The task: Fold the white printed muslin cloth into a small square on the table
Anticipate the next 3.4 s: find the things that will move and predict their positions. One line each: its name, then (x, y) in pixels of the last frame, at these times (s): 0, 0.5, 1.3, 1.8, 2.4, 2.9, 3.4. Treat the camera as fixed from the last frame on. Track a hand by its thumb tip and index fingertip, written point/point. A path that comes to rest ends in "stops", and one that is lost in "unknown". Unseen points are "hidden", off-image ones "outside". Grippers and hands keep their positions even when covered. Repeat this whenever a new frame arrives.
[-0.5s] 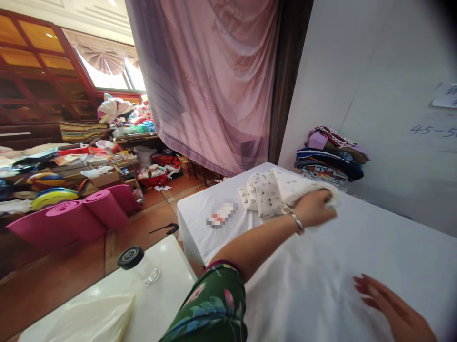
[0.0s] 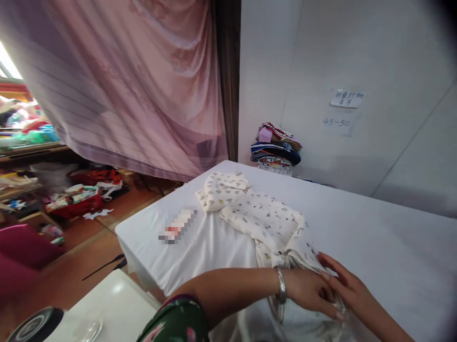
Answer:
large white printed muslin cloth: (278, 233) (304, 238) (336, 252) (328, 264) (367, 253) (357, 220) (345, 265)
left hand: (345, 327)/(325, 311) (322, 277)/(323, 266) (306, 181)/(306, 191) (305, 236)/(301, 236) (288, 260)/(290, 245) (256, 143)/(256, 148) (324, 223)/(316, 231)
right hand: (324, 271)/(317, 255) (378, 246)/(370, 249) (424, 243)/(419, 249) (369, 283)/(360, 277) outside outside (378, 234)/(364, 240)

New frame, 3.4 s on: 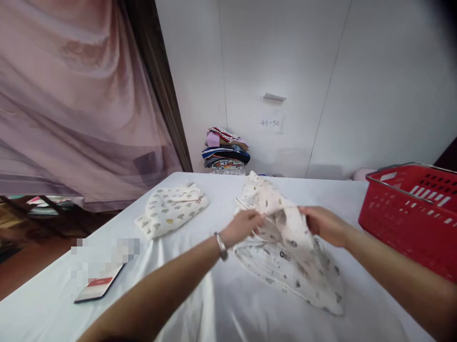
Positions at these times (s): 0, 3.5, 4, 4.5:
large white printed muslin cloth: (286, 242) (293, 183) (290, 233) (243, 201)
left hand: (263, 213)/(260, 222) (186, 214)/(182, 199) (204, 276)/(192, 288) (166, 208)/(168, 207)

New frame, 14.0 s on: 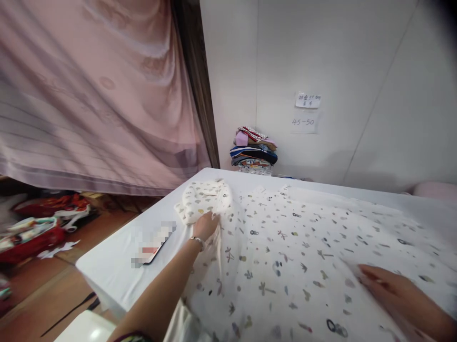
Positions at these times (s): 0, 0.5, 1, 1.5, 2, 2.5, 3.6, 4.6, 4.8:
large white printed muslin cloth: (300, 261) (313, 234) (309, 254) (309, 247) (314, 261) (325, 271) stops
left hand: (219, 215)/(215, 217) (260, 221)/(262, 214) (264, 213)/(264, 215) (259, 197)/(257, 194) (258, 189)/(259, 191) (284, 251)/(285, 249) (293, 236)/(294, 238) (299, 240)/(304, 240) (300, 241)/(300, 238)
right hand: (369, 276)/(362, 270) (290, 229)/(281, 225) (308, 231)/(296, 230) (319, 226)/(314, 225) (310, 249)/(303, 242) (311, 244)/(301, 233) (302, 240)/(304, 239) (305, 231)/(307, 237) (304, 232)/(306, 237)

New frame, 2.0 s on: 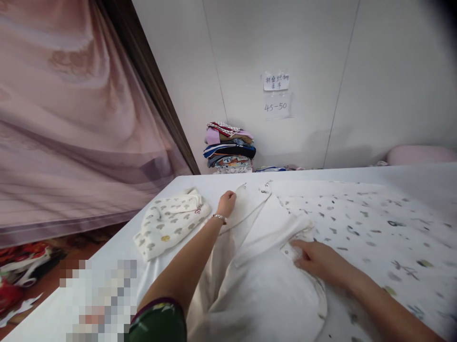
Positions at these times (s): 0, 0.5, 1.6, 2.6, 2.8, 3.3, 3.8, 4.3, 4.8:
large white printed muslin cloth: (307, 276) (321, 288) (319, 297) stops
left hand: (234, 196)/(237, 198) (270, 272)/(271, 269) (277, 255)/(280, 255) (284, 263)/(290, 260) (285, 263)/(286, 255) (288, 267)/(283, 254) (286, 265)/(279, 261) (279, 257)/(276, 258) (289, 268)/(280, 263)
right hand: (301, 262)/(291, 253) (301, 254)/(288, 241) (288, 259)/(291, 255) (289, 246)/(293, 251) (288, 247)/(292, 252) (288, 249)/(291, 252) (286, 253)/(288, 253) (287, 259)/(291, 260) (285, 256)/(288, 259)

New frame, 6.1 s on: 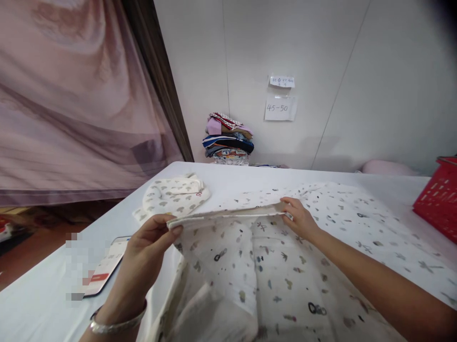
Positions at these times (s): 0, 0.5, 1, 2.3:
large white printed muslin cloth: (286, 261) (282, 260) (279, 267) (317, 274)
left hand: (180, 228)/(174, 222) (170, 231)/(163, 225) (174, 215)/(167, 214) (273, 228)/(267, 234)
right hand: (285, 214)/(282, 215) (286, 209)/(282, 209) (303, 218)/(297, 213) (334, 231)/(319, 219)

